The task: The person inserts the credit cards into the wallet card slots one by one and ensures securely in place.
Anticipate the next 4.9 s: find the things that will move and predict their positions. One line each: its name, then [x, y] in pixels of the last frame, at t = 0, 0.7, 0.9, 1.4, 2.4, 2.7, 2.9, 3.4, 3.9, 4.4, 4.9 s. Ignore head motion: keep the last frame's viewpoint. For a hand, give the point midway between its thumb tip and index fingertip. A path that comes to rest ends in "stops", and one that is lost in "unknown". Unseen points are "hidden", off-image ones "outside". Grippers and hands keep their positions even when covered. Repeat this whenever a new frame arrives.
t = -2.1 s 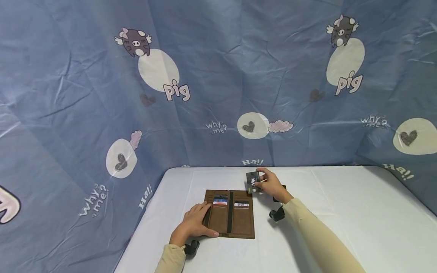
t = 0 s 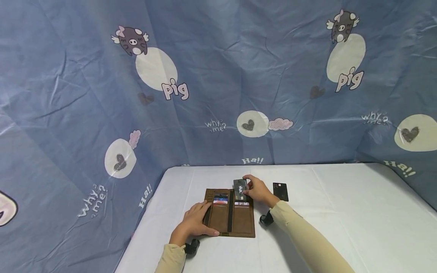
dark gray credit card with white lettering: [240, 190] [241, 192] [241, 192] [241, 195] [241, 196] stops
right hand: [238, 185] [239, 188] [240, 189] [241, 194] [238, 198] [239, 201] [239, 201] [239, 202] [239, 203] [238, 202] [237, 200]

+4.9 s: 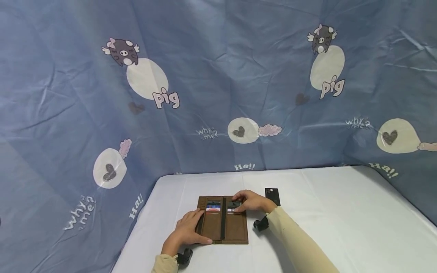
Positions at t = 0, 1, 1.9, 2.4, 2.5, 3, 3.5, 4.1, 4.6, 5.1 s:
right hand: [229, 206] [260, 181] [265, 190] [267, 195] [267, 195] [268, 195] [267, 197] stops

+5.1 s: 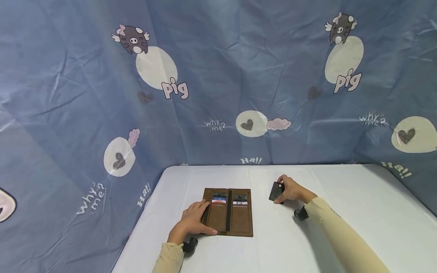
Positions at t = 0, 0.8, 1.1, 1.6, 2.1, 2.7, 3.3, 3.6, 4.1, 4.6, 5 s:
black credit card with chip: [277, 192] [278, 188] [278, 184] [277, 180] [267, 177] [255, 179] [247, 183] [245, 183] [242, 185] stops
right hand: [272, 193] [272, 187] [274, 181] [275, 175] [265, 172] [254, 173] [246, 178] [243, 177] [240, 179] stops

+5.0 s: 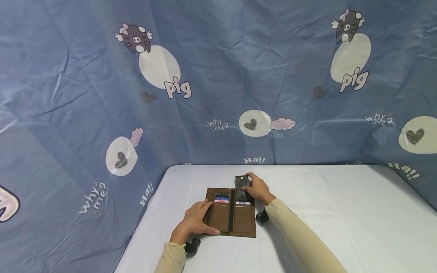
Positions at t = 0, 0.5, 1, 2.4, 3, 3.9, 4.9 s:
black credit card with chip: [242, 187] [243, 188] [244, 188] [243, 194] [242, 195] [243, 196] [258, 193]
brown leather wallet: [231, 212] [231, 212] [231, 212] [231, 212] [231, 212] [231, 212] [247, 209]
right hand: [239, 181] [240, 184] [241, 186] [236, 200] [237, 201] [237, 201] [256, 203]

